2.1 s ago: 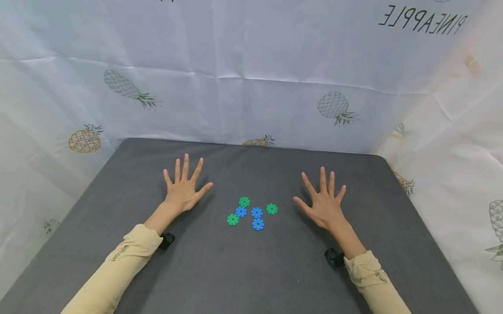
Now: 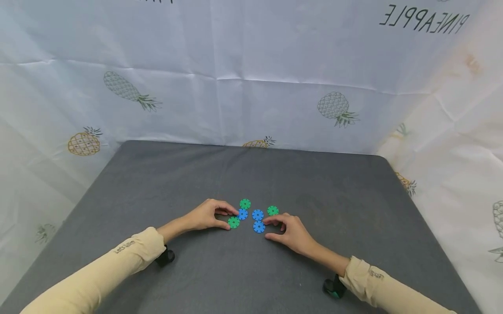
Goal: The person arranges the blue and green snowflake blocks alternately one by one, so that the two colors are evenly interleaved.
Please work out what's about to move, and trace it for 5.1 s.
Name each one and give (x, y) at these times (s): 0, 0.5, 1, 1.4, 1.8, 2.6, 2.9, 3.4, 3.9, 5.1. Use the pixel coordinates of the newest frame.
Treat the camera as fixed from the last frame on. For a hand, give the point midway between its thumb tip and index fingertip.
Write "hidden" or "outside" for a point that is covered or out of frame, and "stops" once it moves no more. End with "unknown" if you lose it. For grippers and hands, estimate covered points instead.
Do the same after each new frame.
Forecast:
green snowflake block: (233, 222) (235, 222) (233, 223) (232, 228) (232, 227) (232, 225) (232, 220) (233, 207) (237, 188) (243, 174)
left hand: (234, 224) (235, 225) (237, 228) (233, 233) (233, 232) (233, 230) (232, 223) (232, 209) (236, 190) (243, 175)

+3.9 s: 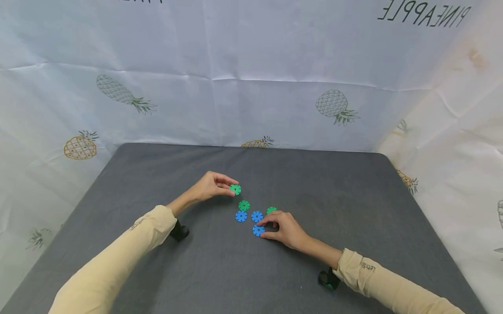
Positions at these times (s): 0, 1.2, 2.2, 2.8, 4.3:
green snowflake block: (235, 189) (242, 176) (242, 181) stops
left hand: (235, 192) (242, 176) stops

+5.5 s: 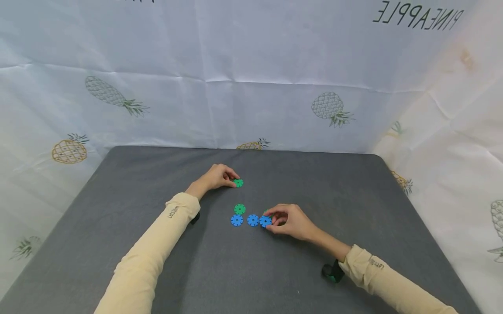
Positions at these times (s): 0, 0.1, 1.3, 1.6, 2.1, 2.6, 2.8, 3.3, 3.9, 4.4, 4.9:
blue snowflake block: (266, 222) (268, 216) (271, 192) (268, 185) (263, 178) (255, 178) (254, 177) (252, 179) (249, 182) stops
right hand: (265, 226) (268, 220) (272, 195) (269, 188) (264, 180) (256, 178) (254, 178) (252, 179) (249, 182) stops

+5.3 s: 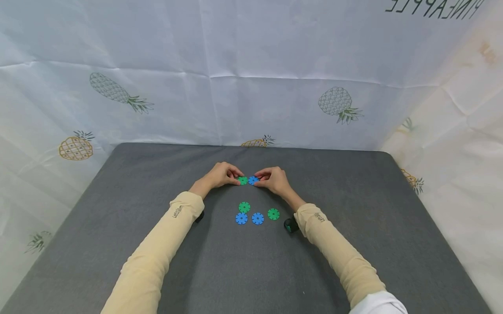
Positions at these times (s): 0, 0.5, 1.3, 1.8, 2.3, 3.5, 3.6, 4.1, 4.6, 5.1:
green snowflake block: (273, 214) (273, 214) (273, 214) (273, 214) (273, 214) (274, 215) (273, 213) (275, 205) (274, 194) (273, 186)
right hand: (254, 180) (255, 178) (267, 187) (274, 198) (276, 212) (274, 217) (274, 215) (276, 207) (276, 196) (275, 187)

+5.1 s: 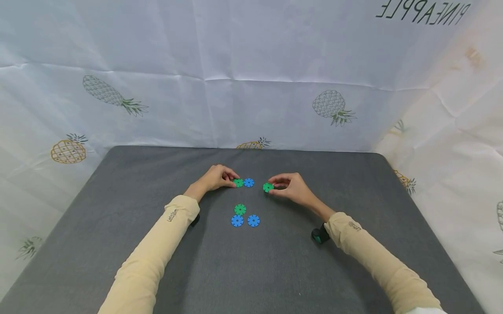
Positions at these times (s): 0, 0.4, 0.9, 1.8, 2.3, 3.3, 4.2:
green snowflake block: (268, 188) (266, 182) (266, 180) (263, 182) (261, 183) stops
right hand: (270, 189) (268, 183) (268, 181) (264, 183) stops

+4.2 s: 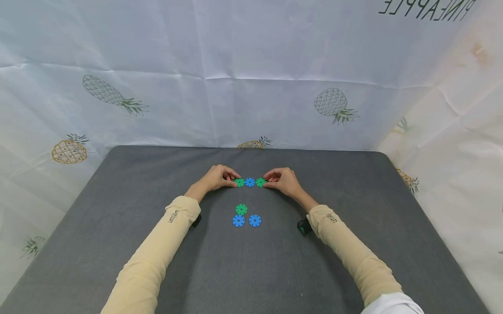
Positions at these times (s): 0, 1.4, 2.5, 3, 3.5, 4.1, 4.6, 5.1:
blue snowflake block: (255, 221) (255, 221) (255, 221) (255, 221) (255, 221) (258, 217) (264, 208) (269, 201)
right hand: (264, 183) (262, 195) (258, 218) (256, 222) (255, 223) (258, 219) (265, 210) (271, 201)

